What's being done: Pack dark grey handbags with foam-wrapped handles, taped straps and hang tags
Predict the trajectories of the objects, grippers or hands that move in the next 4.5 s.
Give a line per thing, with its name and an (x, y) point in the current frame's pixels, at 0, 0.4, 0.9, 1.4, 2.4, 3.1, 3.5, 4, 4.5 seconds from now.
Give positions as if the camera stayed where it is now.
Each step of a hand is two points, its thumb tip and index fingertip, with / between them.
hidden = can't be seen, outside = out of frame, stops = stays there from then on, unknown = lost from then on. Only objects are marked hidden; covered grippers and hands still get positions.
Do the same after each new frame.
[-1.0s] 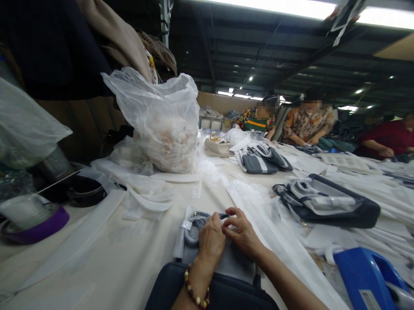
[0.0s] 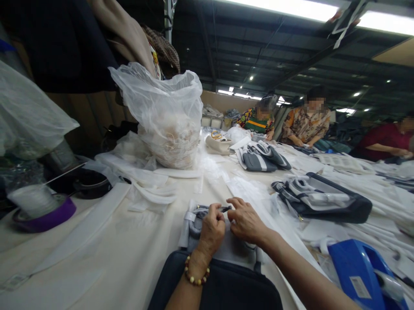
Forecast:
translucent white wrapping strip: hidden (223, 235) (222, 244) (218, 262) (214, 284) (213, 305) (213, 305) (213, 305) outside
left hand: (218, 222)/(221, 208) (214, 216)/(211, 202) (211, 267)/(221, 252) (204, 293)/(216, 271) (199, 301)/(221, 288) outside/(224, 287) outside/(224, 283) outside/(224, 278) outside/(223, 277)
right hand: (236, 223)/(229, 224) (227, 253)/(221, 262) (225, 272)/(217, 276) outside outside outside outside/(266, 298) outside outside

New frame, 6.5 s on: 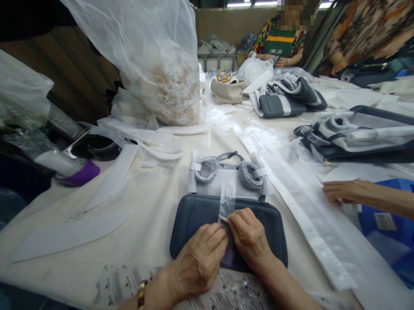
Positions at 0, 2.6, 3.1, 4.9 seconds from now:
right hand: (232, 218)/(229, 227) outside (311, 273)/(308, 286) outside

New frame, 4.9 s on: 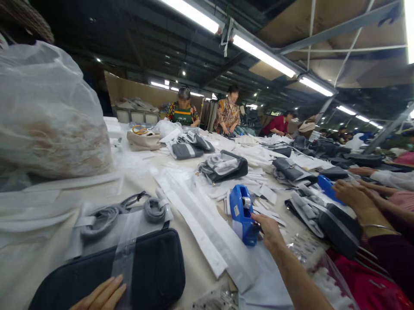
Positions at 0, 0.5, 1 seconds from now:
right hand: (253, 213)/(253, 221) (256, 238)/(259, 248) (172, 274)/(177, 291)

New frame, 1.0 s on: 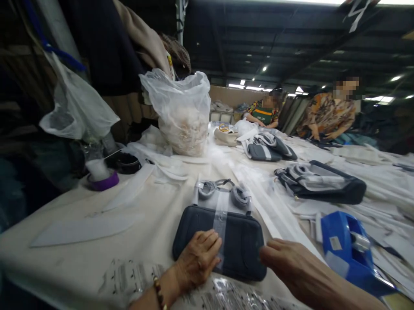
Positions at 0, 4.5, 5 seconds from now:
large translucent plastic bag of tags: (181, 115) (183, 124) (176, 127)
left hand: (220, 256)/(224, 241) (192, 121)/(191, 120) (184, 122)/(186, 123)

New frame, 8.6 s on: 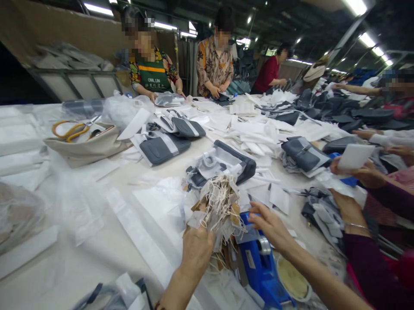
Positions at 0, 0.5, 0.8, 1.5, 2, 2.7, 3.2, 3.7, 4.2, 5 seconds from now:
dark grey handbag with wrapped handles: (116, 300) (116, 300) (116, 300) (116, 300) (116, 300) outside outside outside outside outside
bunch of stringed hang tags: (217, 211) (216, 215) (219, 214) (213, 204) (211, 207) (218, 252) stops
left hand: (207, 230)/(213, 215) (222, 233)/(227, 213) (224, 234)/(224, 209) (211, 212)/(213, 203) (202, 236)/(197, 216) outside outside outside outside outside
right hand: (247, 214)/(243, 204) (229, 232)/(226, 218) (240, 222)/(239, 208) (216, 219)/(221, 205) (219, 233)/(221, 216) outside outside outside/(141, 307) outside (234, 227)/(237, 233)

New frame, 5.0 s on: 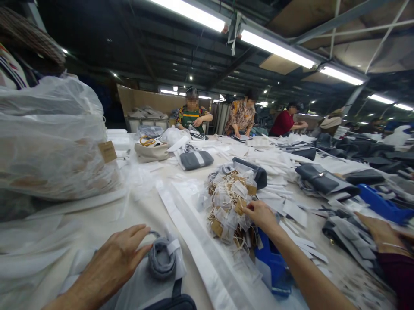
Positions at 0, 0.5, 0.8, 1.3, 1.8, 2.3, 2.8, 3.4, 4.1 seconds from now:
brown and white hang tag with string: (240, 207) (247, 192) (232, 211) (211, 304) outside outside hidden outside outside
left hand: (149, 244)/(151, 232) (161, 246)/(165, 239) (205, 225)/(211, 212) (206, 262)/(219, 252) (192, 307)/(207, 303) outside outside outside outside
right hand: (244, 208)/(247, 212) (249, 183)/(250, 185) (241, 196)/(240, 196) (218, 259)/(222, 253) outside outside unknown

